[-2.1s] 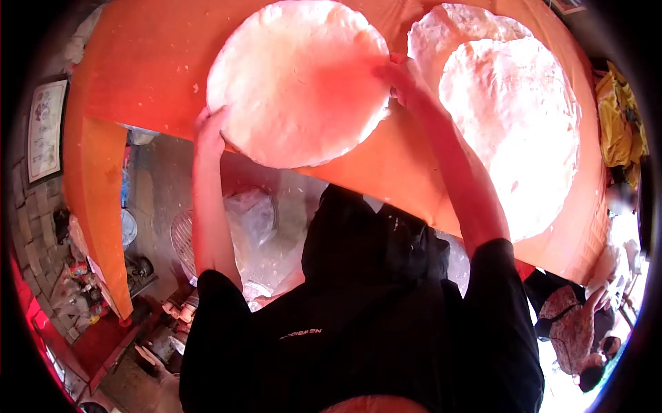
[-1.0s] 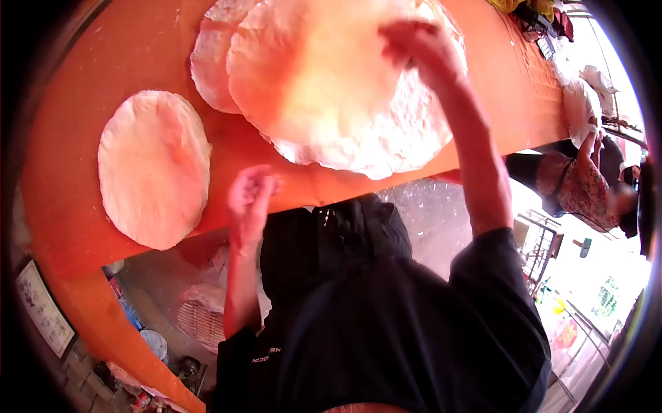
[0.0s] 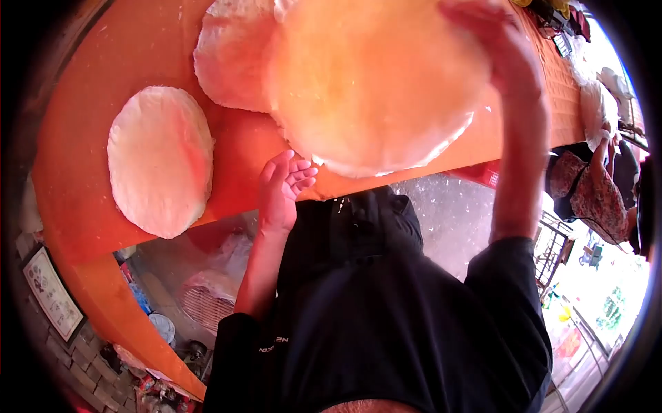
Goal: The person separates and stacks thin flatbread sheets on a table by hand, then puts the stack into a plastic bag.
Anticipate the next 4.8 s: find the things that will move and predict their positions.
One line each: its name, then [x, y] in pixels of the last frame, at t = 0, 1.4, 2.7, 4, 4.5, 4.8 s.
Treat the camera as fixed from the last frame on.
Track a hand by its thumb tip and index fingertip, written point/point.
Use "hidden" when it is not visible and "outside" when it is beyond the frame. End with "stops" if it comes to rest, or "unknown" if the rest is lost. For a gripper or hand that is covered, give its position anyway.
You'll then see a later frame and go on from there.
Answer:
thin round flatbread sheet: [378, 77] [342, 28] [349, 2] hidden hidden hidden
left hand: [282, 160]/[293, 156] [314, 85]/[335, 78] [335, 49]/[347, 48] [281, 105]/[284, 108] [356, 49]/[364, 55] [360, 48]/[373, 50]
right hand: [463, 17]/[447, 10] [369, 100]/[362, 90] [373, 49]/[368, 38] outside [406, 42]/[397, 34] [390, 58]/[385, 38]

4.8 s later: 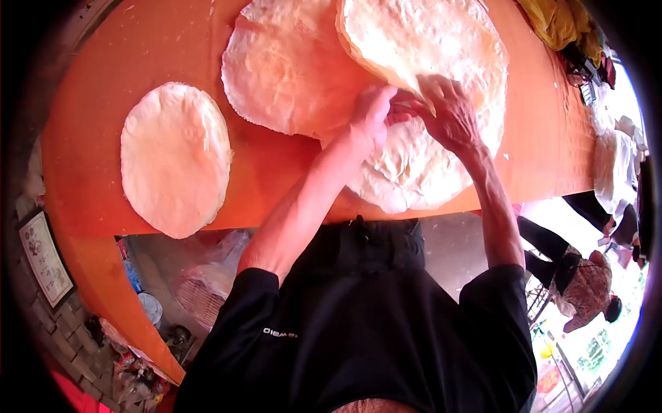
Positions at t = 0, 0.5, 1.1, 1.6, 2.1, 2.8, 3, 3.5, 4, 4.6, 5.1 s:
stack of thin round flatbreads: [292, 67] [292, 67] [292, 67] [286, 66] [272, 30] [399, 62] [436, 79] [406, 116] [433, 127] [402, 121] [395, 128]
left hand: [396, 86]/[408, 89] [290, 143]/[292, 140] [283, 125]/[287, 116] [295, 144]/[305, 142] [296, 141]/[306, 141] [383, 158]/[389, 157] [349, 161]/[355, 162] [357, 160]/[362, 146] [358, 170]/[365, 156] [316, 158]/[346, 149] [329, 157]/[342, 142]
right hand: [424, 102]/[422, 80] [499, 39]/[491, 18] [343, 86]/[337, 84] [279, 148]/[281, 110] [334, 30]/[336, 27] [536, 55]/[545, 41] [444, 143]/[442, 140] [393, 171]/[400, 170] [499, 152]/[497, 142] [403, 174]/[401, 170] [376, 171]/[380, 167]

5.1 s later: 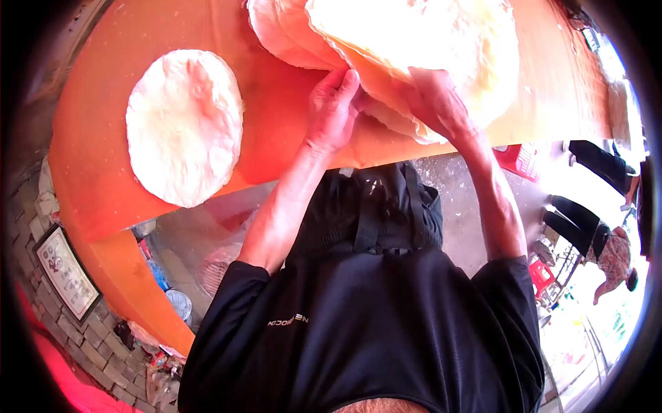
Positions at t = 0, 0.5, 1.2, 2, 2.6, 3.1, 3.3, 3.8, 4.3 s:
stack of thin round flatbreads: [414, 43] [412, 47] [565, 53] [397, 55] [335, 17] [370, 42] [368, 43] [371, 36] [169, 122]
left hand: [350, 71]/[361, 59] [352, 80]/[354, 70] [342, 103]/[349, 92] [344, 110]/[350, 104] [210, 58]/[250, 34] [274, 69]/[277, 60] [279, 66]/[279, 63] [271, 58]/[271, 52] [125, 183]/[124, 178]
right hand: [402, 85]/[406, 84] [374, 101]/[388, 85] [597, 54]/[594, 47] [371, 178]/[367, 125] [438, 38]/[434, 14] [454, 20]/[461, 23] [448, 22]/[449, 19] [466, 9]/[458, 4] [200, 31]/[199, 32]

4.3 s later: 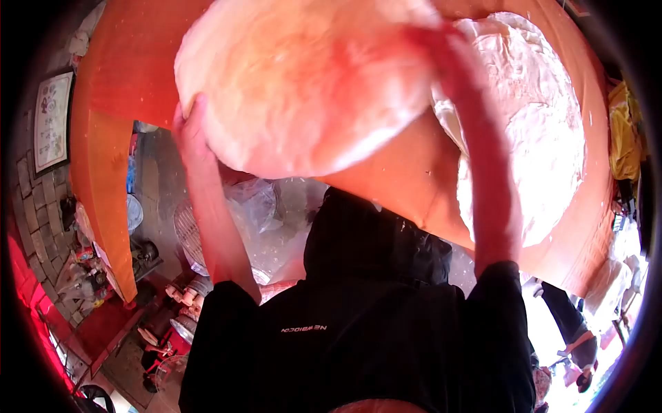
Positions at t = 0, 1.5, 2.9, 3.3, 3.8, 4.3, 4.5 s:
stack of thin round flatbreads: hidden [527, 136] [527, 136] [527, 136] [511, 124] [509, 120] [507, 131]
left hand: [208, 92]/[205, 84] [461, 179]/[461, 165] [474, 157]/[472, 151] [469, 149]/[464, 144] [474, 147]/[471, 144] [493, 145]/[498, 145] [495, 149]/[495, 141]
right hand: [425, 39]/[417, 34] [505, 236]/[517, 211] [591, 213]/[592, 205] [557, 178]/[552, 173] [508, 175]/[507, 167] [506, 167]/[508, 159] [562, 161]/[559, 157]

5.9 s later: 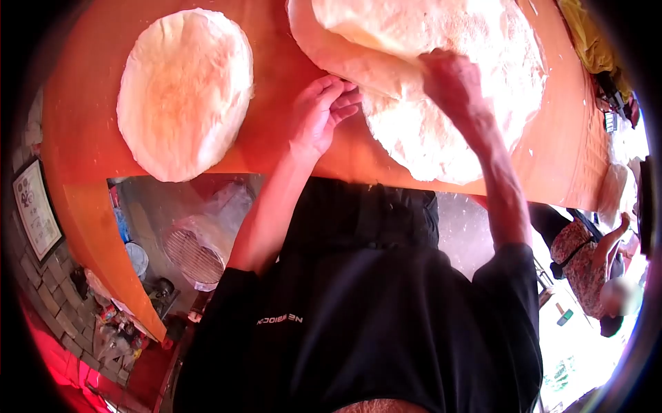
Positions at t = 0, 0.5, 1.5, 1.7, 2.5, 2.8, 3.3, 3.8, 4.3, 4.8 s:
stack of thin round flatbreads: [367, 43] [361, 34] [357, 38] [359, 34] [368, 33] [346, 16] [398, 60] [387, 88] [349, 83] [400, 79]
left hand: [336, 83]/[341, 80] [346, 70]/[343, 57] [335, 63]/[362, 61] [313, 72]/[349, 67] [312, 70]/[336, 64] [366, 127]/[362, 123] [302, 102]/[327, 93] [331, 121]/[339, 110] [241, 79]/[300, 57] [297, 90]/[302, 79]
right hand: [440, 66]/[433, 63] [409, 64]/[405, 60] [462, 49]/[451, 45] [388, 85]/[387, 84] [416, 85]/[406, 75] [425, 43]/[418, 36] [426, 132]/[423, 130] [368, 168]/[367, 154] [441, 133]/[438, 131] [492, 89]/[488, 79]

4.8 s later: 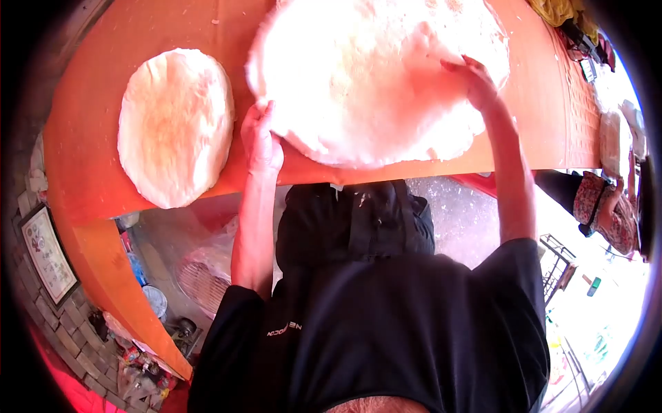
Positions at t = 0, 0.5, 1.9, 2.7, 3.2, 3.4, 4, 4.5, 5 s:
stack of thin round flatbreads: [360, 74] [355, 81] [173, 139] [175, 122] stops
thin round flatbread sheet: hidden hidden hidden [426, 39] [438, 47] [443, 42] [419, 61] [414, 76] [416, 64]
left hand: [268, 101]/[273, 93] [270, 109]/[267, 100] [128, 200]/[137, 184] [242, 192]/[248, 186] [353, 116]/[353, 113] [353, 111]/[355, 110] [371, 121]/[378, 117] [368, 113]/[389, 111] [392, 119]/[414, 117]
right hand: [449, 60]/[446, 54] [439, 63]/[440, 56] [199, 73]/[203, 60] [446, 109]/[452, 82] [490, 98]/[485, 71] [499, 79]/[494, 64] [444, 124]/[438, 118] [406, 138]/[412, 111] [417, 113]/[422, 103]

